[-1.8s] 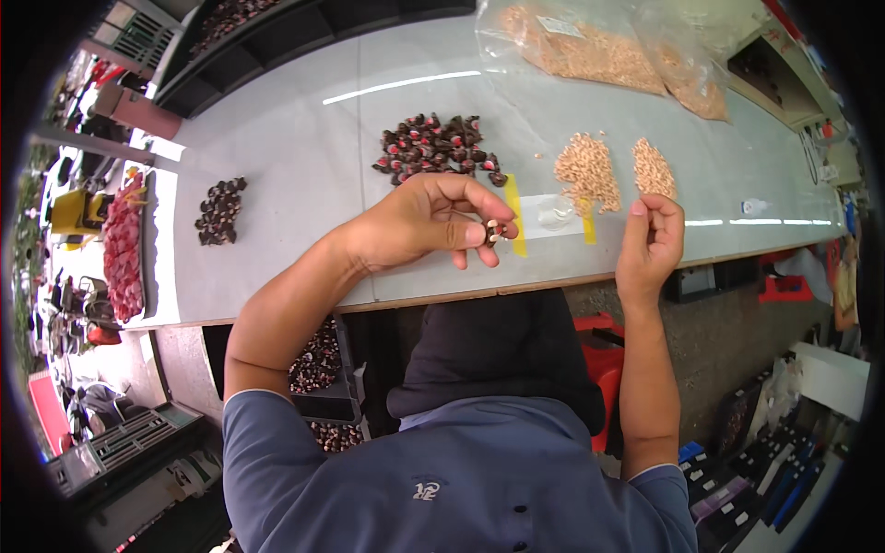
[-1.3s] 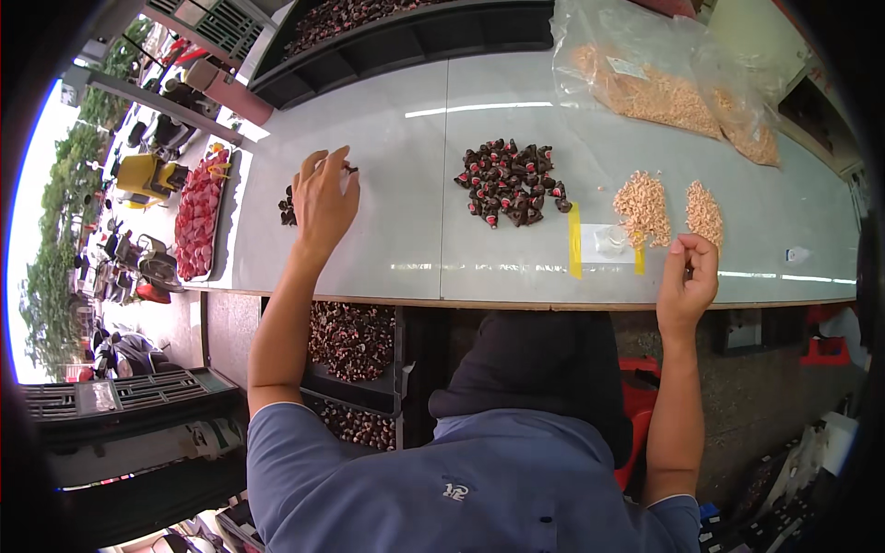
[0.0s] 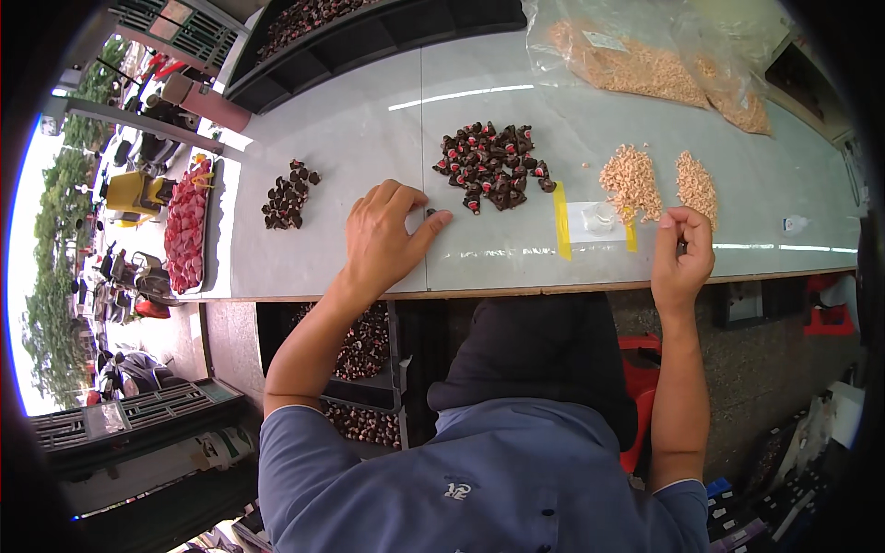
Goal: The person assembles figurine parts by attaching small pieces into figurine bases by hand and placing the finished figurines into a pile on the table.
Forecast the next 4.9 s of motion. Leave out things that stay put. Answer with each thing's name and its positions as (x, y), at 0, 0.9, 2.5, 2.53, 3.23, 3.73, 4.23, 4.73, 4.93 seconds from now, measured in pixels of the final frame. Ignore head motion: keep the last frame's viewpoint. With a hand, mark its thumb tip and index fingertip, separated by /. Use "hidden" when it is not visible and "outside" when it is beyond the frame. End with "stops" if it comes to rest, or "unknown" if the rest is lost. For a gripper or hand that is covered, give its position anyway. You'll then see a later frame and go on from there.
dark brown figurine base: (430, 214) (420, 216) (551, 266) (552, 267) (549, 271) (549, 260) (561, 263) (557, 252) (555, 251)
tiny beige figurine piece: hidden (634, 214) (557, 261) (556, 261) (555, 269) (601, 241) (605, 238) (608, 234) (574, 251)
left hand: (438, 215)/(422, 204) (424, 221)/(413, 208) (550, 265)/(553, 267) (550, 265)/(553, 267) (549, 271)/(550, 276) (549, 268)/(559, 263) (550, 272)/(564, 261) (553, 257)/(566, 247) (553, 254)/(564, 245)
right hand: (665, 215)/(669, 213) (644, 222)/(645, 219) (563, 261)/(567, 258) (563, 262)/(567, 259) (566, 271)/(566, 267) (613, 241)/(613, 239) (630, 219)/(634, 217) (622, 231)/(618, 228) (590, 250)/(589, 246)

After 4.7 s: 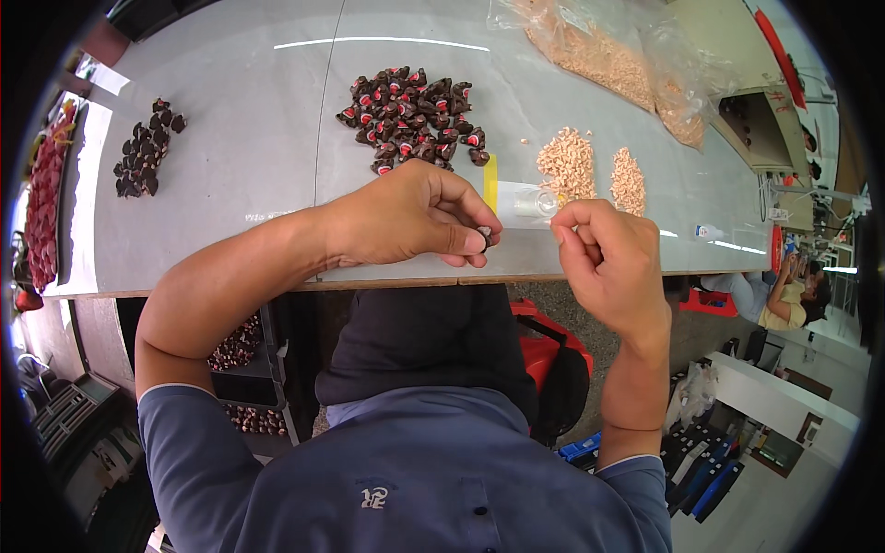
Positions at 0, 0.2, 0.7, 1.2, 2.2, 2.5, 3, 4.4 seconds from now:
dark brown figurine base: (484, 236) (482, 235) (484, 236) (478, 236) (472, 239) (476, 240) (479, 260) (485, 260)
tiny beige figurine piece: (549, 225) (509, 240) (493, 240) (486, 240) (479, 244) (482, 244) (485, 264) hidden
tiny beige figurine piece: hidden hidden hidden hidden hidden (616, 221) (505, 246) (520, 240)
left hand: (481, 244)/(492, 231) (483, 240)/(491, 228) (482, 240)/(489, 228) (477, 241)/(487, 227) (469, 243)/(477, 228) (473, 247)/(487, 232) (488, 252)/(489, 255) (484, 262)/(488, 258)
right hand: (564, 224)/(564, 222) (527, 241)/(529, 238) (509, 240)/(513, 237) (515, 243)/(518, 235) (618, 210)/(621, 209) (616, 225)/(619, 224) (518, 248)/(523, 237) (535, 244)/(538, 240)

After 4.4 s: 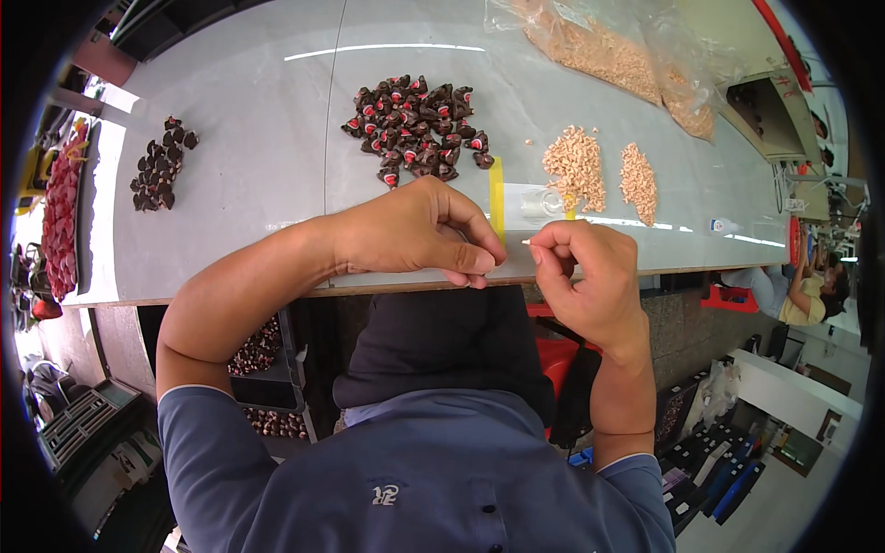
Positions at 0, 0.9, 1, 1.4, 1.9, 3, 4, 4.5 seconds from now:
dark brown figurine base: (492, 263) (497, 252) (494, 251) (495, 254) (482, 255) (193, 183) (183, 195) (183, 195)
tiny beige figurine piece: (527, 242) (539, 231) (541, 230) (503, 246) (485, 248) hidden hidden hidden
left hand: (491, 265)/(496, 261) (493, 249)/(503, 246) (492, 249)/(503, 246) (490, 251)/(498, 244) (483, 255)/(488, 253) (204, 185)/(179, 166) (346, 337)/(331, 331) (332, 319)/(363, 315)
right hand: (542, 245)/(545, 241) (572, 217)/(574, 217) (558, 232)/(558, 231) (519, 249)/(523, 247) (493, 241)/(519, 223) outside (367, 435)/(369, 443) (373, 430)/(374, 431)

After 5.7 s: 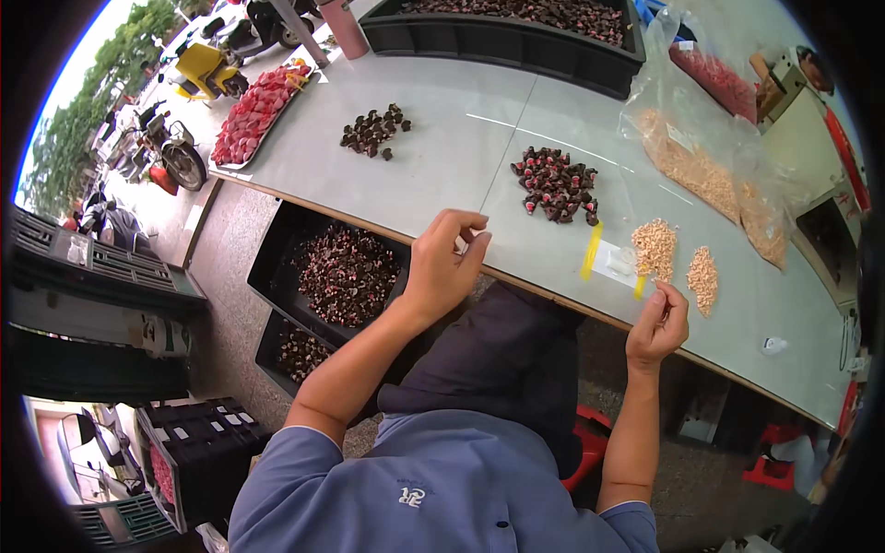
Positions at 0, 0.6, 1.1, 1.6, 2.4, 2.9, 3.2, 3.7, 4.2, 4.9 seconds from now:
dark brown figurine base: hidden (511, 211) (506, 227) (567, 281) (566, 281) (571, 281) (574, 281) (576, 284) (581, 276) (582, 271)
tiny beige figurine piece: hidden hidden (667, 281) (649, 282) (582, 289) (583, 265) (577, 278) (581, 283) (594, 279) (612, 274)
left hand: (484, 240)/(478, 226) (519, 219)/(511, 199) (501, 232)/(515, 224) (566, 277)/(575, 284) (574, 276)/(572, 285) (576, 277)/(575, 281) (574, 281)/(574, 283) (576, 284)/(574, 286) (578, 276)/(584, 278) (581, 271)/(588, 276)
right hand: (660, 292)/(659, 280) (654, 289)/(654, 284) (668, 288)/(669, 284) (652, 292)/(658, 287) (584, 295)/(596, 285) (586, 279)/(592, 267) (587, 288)/(591, 280) (587, 290)/(592, 282) (651, 270)/(651, 266) (627, 277)/(625, 271)

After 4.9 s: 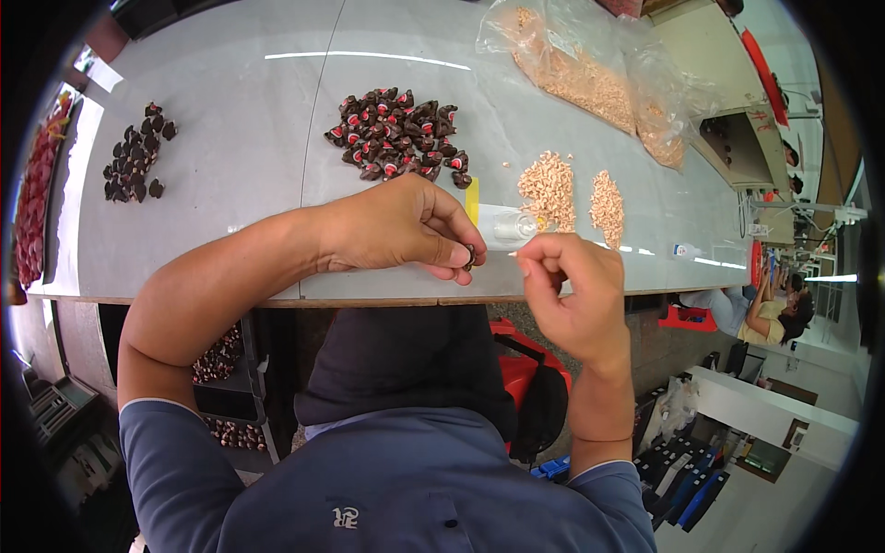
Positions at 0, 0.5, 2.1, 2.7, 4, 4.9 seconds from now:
dark brown figurine base: (469, 256) (467, 258) (450, 262) (468, 270) (471, 276) (476, 270)
tiny beige figurine piece: (513, 254) (476, 259) hidden hidden hidden hidden
tiny beige figurine piece: hidden hidden (587, 221) (475, 262) (506, 261) (538, 235)
left hand: (470, 261)/(477, 257) (468, 261)/(470, 249) (447, 269)/(461, 256) (473, 271)/(467, 270) (474, 278)/(470, 275) (473, 269)/(484, 264)
right hand: (532, 252)/(532, 251) (489, 263)/(495, 260) (587, 226)/(592, 232) (478, 265)/(490, 265) (519, 263)/(523, 262) (551, 236)/(553, 234)

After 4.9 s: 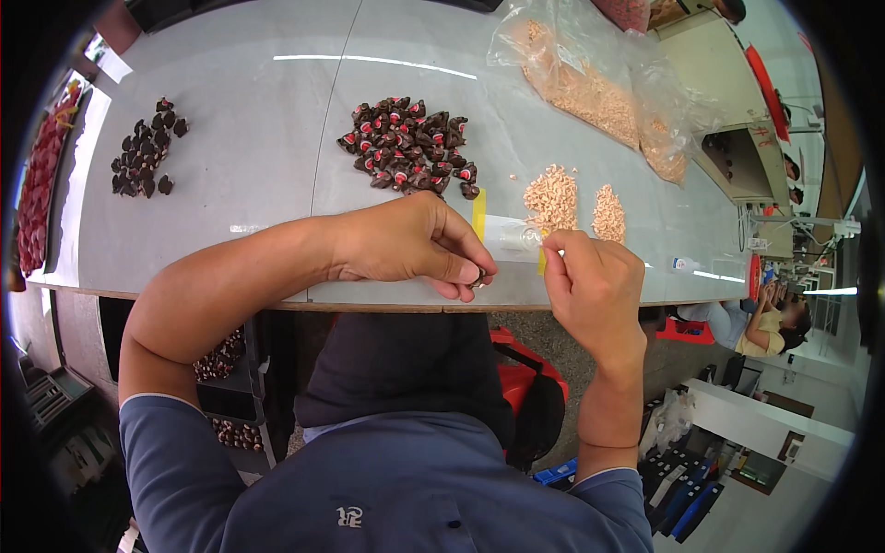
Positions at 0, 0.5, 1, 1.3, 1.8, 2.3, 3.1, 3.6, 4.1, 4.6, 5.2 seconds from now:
dark brown figurine base: (480, 278) (477, 274) (474, 278) (460, 278) (479, 247) (198, 140) hidden hidden hidden hidden hidden
tiny beige figurine piece: (541, 246) (488, 268) (479, 273) hidden hidden hidden hidden hidden hidden hidden hidden
left hand: (477, 277)/(488, 272) (475, 268)/(483, 264) (469, 275)/(478, 273) (462, 278)/(469, 277) (476, 245)/(486, 236) (200, 149)/(196, 119) (467, 182)/(475, 144) (409, 170)/(423, 153) (431, 432)/(453, 403) (436, 470)/(462, 426) (376, 374)/(383, 344)
right hand: (553, 247)/(556, 245) (502, 275)/(508, 273) (493, 266)/(512, 255) (474, 265)/(501, 252) (595, 271)/(602, 260) (582, 254)/(583, 246) (577, 246)/(580, 246) (567, 249)/(571, 248) (575, 248)/(573, 247) (570, 231)/(569, 230) (563, 239)/(560, 239)

